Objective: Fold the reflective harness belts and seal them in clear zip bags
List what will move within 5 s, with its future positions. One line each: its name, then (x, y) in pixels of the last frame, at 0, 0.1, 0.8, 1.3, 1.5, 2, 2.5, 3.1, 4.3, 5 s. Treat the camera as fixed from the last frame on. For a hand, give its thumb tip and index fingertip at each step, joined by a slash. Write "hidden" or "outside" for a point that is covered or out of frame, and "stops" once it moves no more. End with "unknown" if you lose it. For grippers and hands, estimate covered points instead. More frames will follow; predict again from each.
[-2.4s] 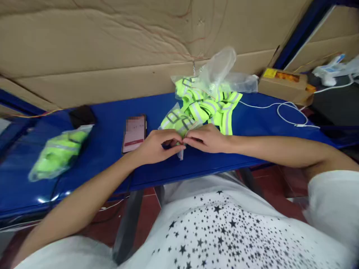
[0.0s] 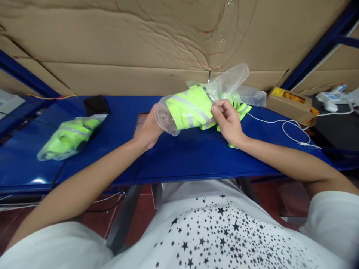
neon reflective harness belt: (188, 109) (187, 113) (184, 119) (184, 115) (184, 112) (183, 107) (187, 126) (175, 105) (190, 134) (189, 134)
clear zip bag: (187, 110) (185, 114) (185, 119) (187, 115) (190, 111) (197, 101) (195, 124) (218, 101) (216, 93) (238, 95)
right hand: (212, 109)/(213, 110) (209, 113)/(212, 115) (201, 128)/(205, 129) (205, 121)/(210, 121) (209, 112)/(212, 113) (218, 99)/(216, 102) (197, 129)/(202, 120) (224, 91)/(231, 90) (222, 94)/(216, 84) (194, 106)/(195, 84)

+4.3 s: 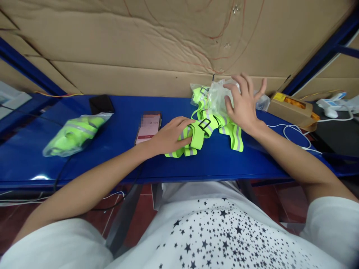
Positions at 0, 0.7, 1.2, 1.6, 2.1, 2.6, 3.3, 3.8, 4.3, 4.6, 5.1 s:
neon reflective harness belt: (194, 136) (193, 136) (199, 124) (190, 116) stops
clear zip bag: (221, 97) (242, 99) stops
neon reflective harness belt: (200, 95) (199, 96) (198, 89) (207, 80) (190, 115) (203, 113) (206, 114) (205, 115) (206, 119) (200, 114) (206, 113)
clear zip bag: (199, 92) (198, 93) (197, 86) (203, 78) (189, 116) (203, 112) (205, 113) (205, 114) (206, 120) (197, 115) (202, 115)
left hand: (191, 140)/(195, 124) (191, 139)/(195, 124) (195, 127)/(199, 113) (197, 112)/(192, 96) (185, 101)/(191, 111) (207, 141)/(201, 140) (204, 137)/(200, 139) (201, 138)/(199, 141) (195, 133)/(188, 140) (184, 113)/(171, 120) (195, 122)/(183, 118)
right hand: (226, 98)/(220, 88) (198, 109)/(199, 87) (204, 73)/(202, 77) (223, 56)/(221, 67) (208, 133)/(201, 130) (201, 138)/(205, 135) (203, 140)/(200, 138) (204, 139)/(201, 139) (220, 116)/(222, 121) (214, 116)/(211, 107) (225, 106)/(226, 111)

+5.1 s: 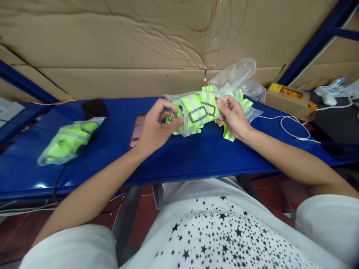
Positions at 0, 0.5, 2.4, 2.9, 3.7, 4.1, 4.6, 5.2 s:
neon reflective harness belt: (197, 110) (197, 112) (209, 136) (215, 142) (215, 144) (215, 145) (215, 146) (214, 148)
clear zip bag: (194, 111) (197, 111) (226, 91) (214, 102) (209, 95) stops
left hand: (186, 120)/(174, 116) (192, 130)/(184, 112) (198, 131)/(188, 138) (196, 136)/(194, 136) (196, 143)/(196, 141) (194, 143)/(196, 141) (191, 133)/(192, 128) (199, 157)/(205, 137)
right hand: (216, 101)/(219, 106) (217, 112)/(217, 110) (239, 84)/(245, 64) (219, 100)/(221, 86) (210, 115)/(205, 99) (207, 125)/(200, 113) (209, 118)/(203, 116) (206, 126)/(202, 128)

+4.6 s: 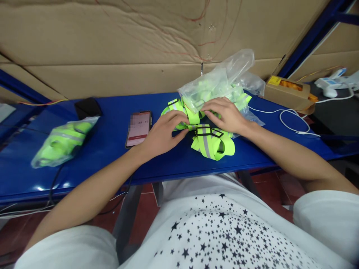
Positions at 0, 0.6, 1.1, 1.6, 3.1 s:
neon reflective harness belt: (213, 143) (212, 145) (201, 137) (202, 132) (196, 131)
left hand: (188, 130)/(189, 125) (197, 155)/(203, 134) (197, 142)/(194, 126) (198, 147)/(194, 110) (191, 139)/(193, 129)
right hand: (206, 114)/(200, 112) (203, 122)/(199, 125) (209, 156)/(188, 117) (201, 124)/(196, 111) (199, 136)/(191, 115)

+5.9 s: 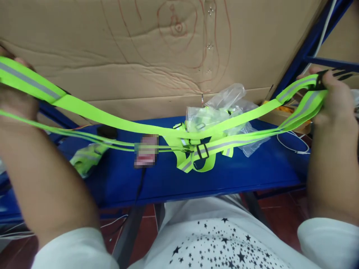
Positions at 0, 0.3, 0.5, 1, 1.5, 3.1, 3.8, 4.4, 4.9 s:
neon reflective harness belt: (195, 147) (197, 154) (193, 152) (198, 153) (195, 153) (199, 154) stops
right hand: (323, 70)/(305, 73) (252, 99)/(244, 79) (225, 125)/(212, 107) (226, 124)/(211, 106) (208, 140)/(199, 117) (206, 133)/(204, 136) (202, 144)/(201, 119) (202, 138)/(202, 138) (205, 132)/(203, 118)

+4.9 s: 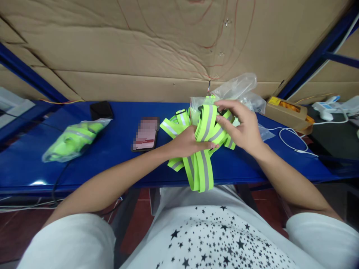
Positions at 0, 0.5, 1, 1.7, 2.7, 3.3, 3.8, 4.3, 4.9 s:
neon reflective harness belt: (205, 140) (204, 146) (203, 148) (203, 146) (206, 140) (206, 143) (205, 143) (206, 140) (210, 137)
left hand: (222, 147)/(219, 143) (216, 154)/(218, 143) (215, 164)/(209, 157) (214, 154)/(214, 150) (212, 158)/(213, 160) unknown
right hand: (215, 118)/(213, 104) (209, 132)/(204, 136) (210, 131)/(217, 139) (202, 153)/(196, 120) (208, 129)/(222, 137) (210, 121)/(207, 121) (201, 147)/(197, 124) (203, 132)/(201, 126) (212, 125)/(218, 134)

